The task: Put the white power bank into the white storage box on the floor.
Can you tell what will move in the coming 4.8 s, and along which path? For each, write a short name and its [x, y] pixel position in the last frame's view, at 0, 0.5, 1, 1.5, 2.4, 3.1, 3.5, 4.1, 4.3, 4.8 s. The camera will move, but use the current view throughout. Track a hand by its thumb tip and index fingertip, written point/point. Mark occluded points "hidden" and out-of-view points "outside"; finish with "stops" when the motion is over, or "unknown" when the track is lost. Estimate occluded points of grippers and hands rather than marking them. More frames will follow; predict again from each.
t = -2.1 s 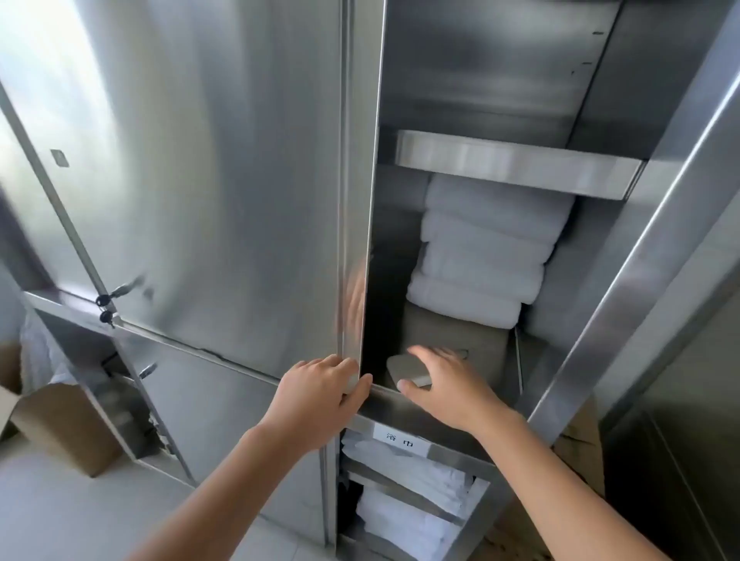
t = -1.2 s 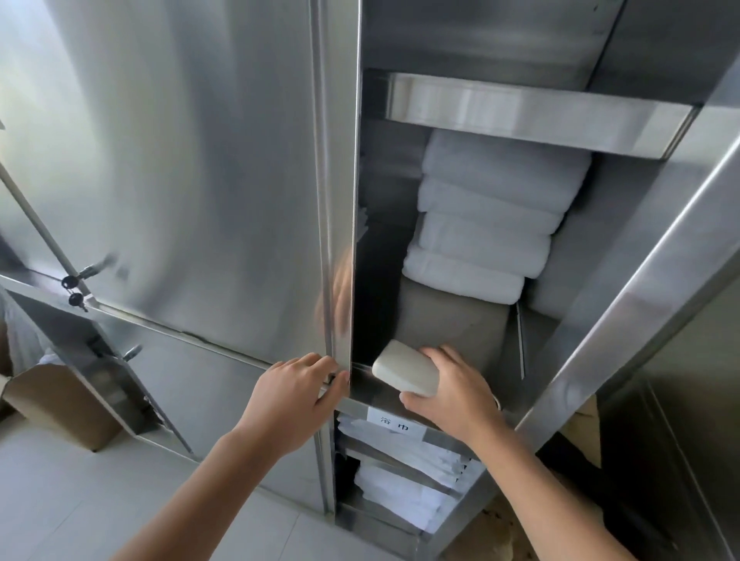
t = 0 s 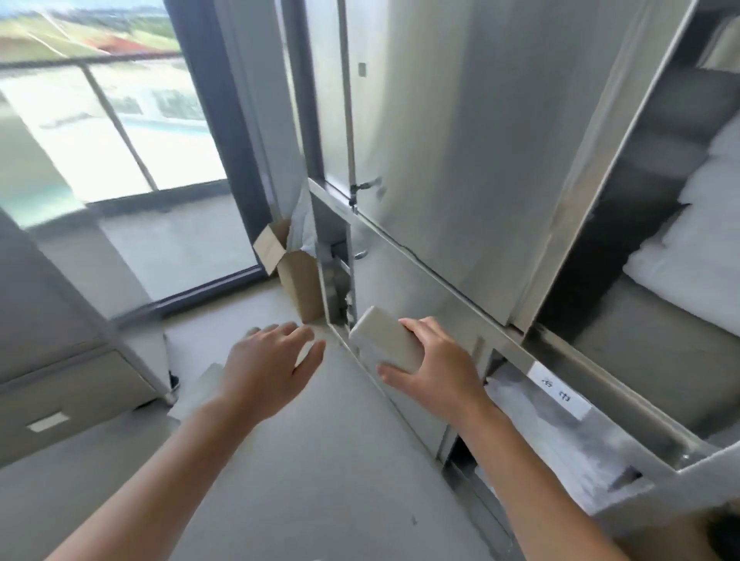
white power bank: [390, 340] [103, 353] [73, 321] [72, 269] [97, 286] [154, 353] [176, 367] [181, 365] [181, 367] [202, 387]
left hand: [321, 341]/[312, 346] outside/[7, 409] outside/[2, 366] [18, 284]/[23, 303] [44, 293]/[49, 313] [122, 367]/[124, 380] [162, 385]/[163, 393] [165, 385]/[166, 391] [166, 383]/[167, 389] [173, 391]/[174, 396]
right hand: [379, 367]/[396, 324] [100, 385]/[119, 330] [71, 343]/[86, 308] [69, 283]/[81, 265] [94, 295]/[104, 283] [148, 358]/[163, 351] [174, 374]/[181, 364] [181, 373]/[186, 359] [182, 374]/[187, 360] [205, 395]/[205, 383]

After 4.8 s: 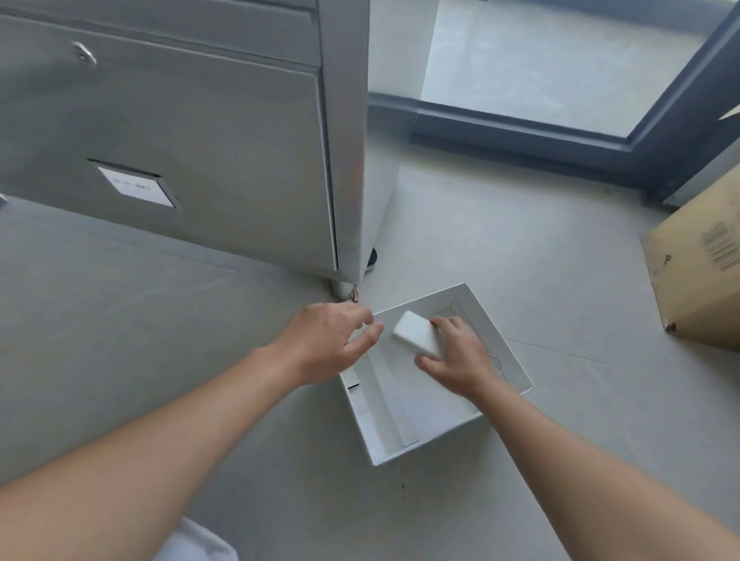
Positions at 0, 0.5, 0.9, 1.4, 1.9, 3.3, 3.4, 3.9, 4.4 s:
white power bank: [422, 335] [397, 337] [402, 338] [406, 339] [409, 344] [397, 349] [398, 350] [404, 350] [404, 350]
left hand: [377, 324]/[367, 331] [365, 336]/[354, 340] [369, 330]/[357, 334] [381, 331]/[370, 339] [381, 329]/[371, 337] [371, 344]/[356, 340] [369, 342]/[354, 339] [361, 316]/[343, 318] [394, 281]/[378, 284]
right hand: [417, 359]/[430, 326] [411, 355]/[397, 321] [417, 357]/[404, 324] [426, 353]/[421, 322] [410, 368]/[434, 346] [406, 379]/[410, 336] [406, 378]/[411, 334] [389, 338]/[399, 305] [424, 295]/[433, 281]

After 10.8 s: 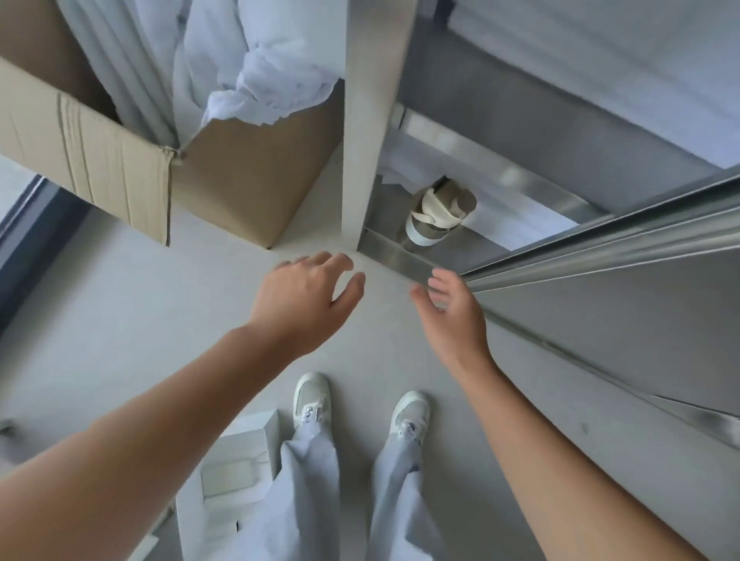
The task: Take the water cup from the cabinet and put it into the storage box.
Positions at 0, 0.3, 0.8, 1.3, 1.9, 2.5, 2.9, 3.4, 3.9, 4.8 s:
translucent water bottle with cream lid: [435, 216] [435, 216] [436, 215] [423, 273] [369, 346] [153, 560] outside outside [216, 522] [241, 487]
left hand: [358, 273]/[349, 268] [367, 281]/[359, 276] [388, 255]/[380, 250] [372, 293]/[366, 290] [312, 406]/[309, 400] outside outside outside outside outside
right hand: [411, 286]/[428, 273] [413, 267]/[438, 257] [410, 232]/[447, 219] [398, 289]/[428, 272] [351, 379]/[376, 331] outside/[168, 533] outside outside/[182, 558] [202, 542]/[223, 504] [229, 498]/[256, 475]

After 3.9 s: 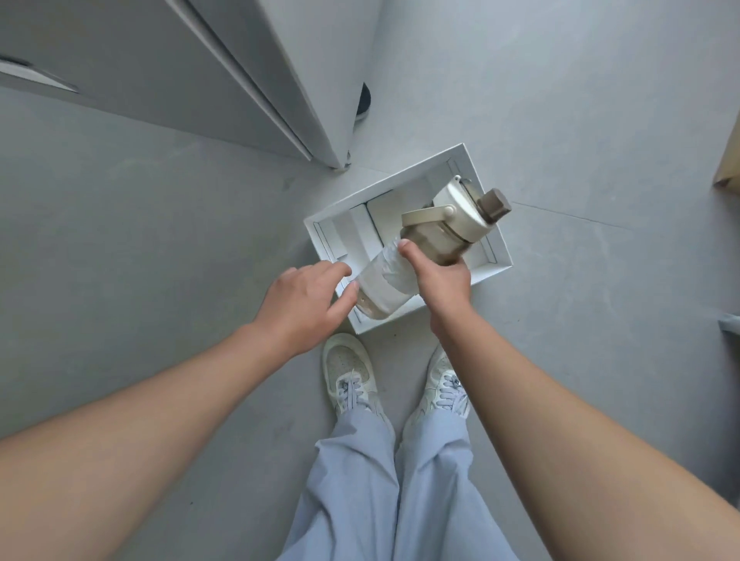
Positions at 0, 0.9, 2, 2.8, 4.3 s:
translucent water bottle with cream lid: [423, 251] [422, 256] [414, 245] [428, 258] [435, 293]
white storage box: [408, 237] [408, 237] [411, 239] [425, 258] [428, 280]
left hand: [353, 283]/[344, 278] [358, 273]/[351, 266] [359, 265]/[353, 264] [363, 284]/[357, 283] [344, 318]/[340, 314]
right hand: [399, 241]/[421, 245] [407, 245]/[424, 266] [422, 268]/[406, 230] [432, 287]/[420, 243] [425, 314]/[425, 271]

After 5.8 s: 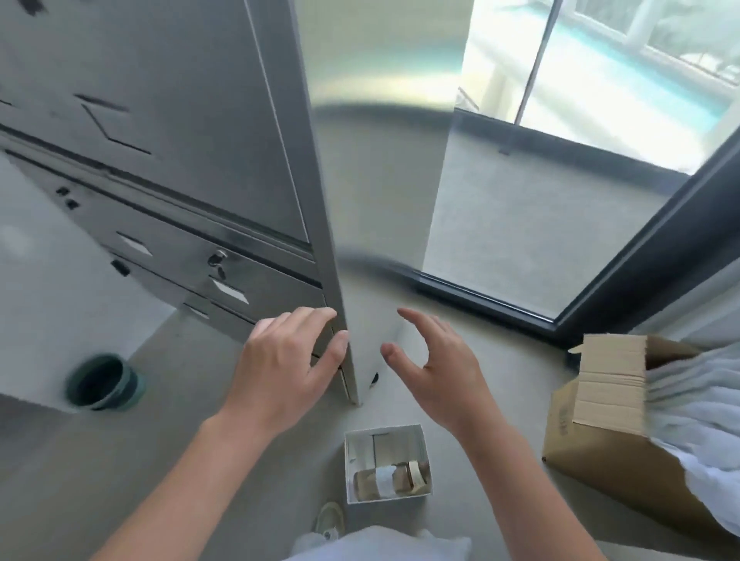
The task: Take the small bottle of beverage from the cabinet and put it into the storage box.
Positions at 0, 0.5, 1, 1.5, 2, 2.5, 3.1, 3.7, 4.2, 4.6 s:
left hand: [340, 331]/[333, 321] [98, 499]/[94, 471] unknown
right hand: [384, 343]/[398, 308] [213, 418]/[206, 352] unknown

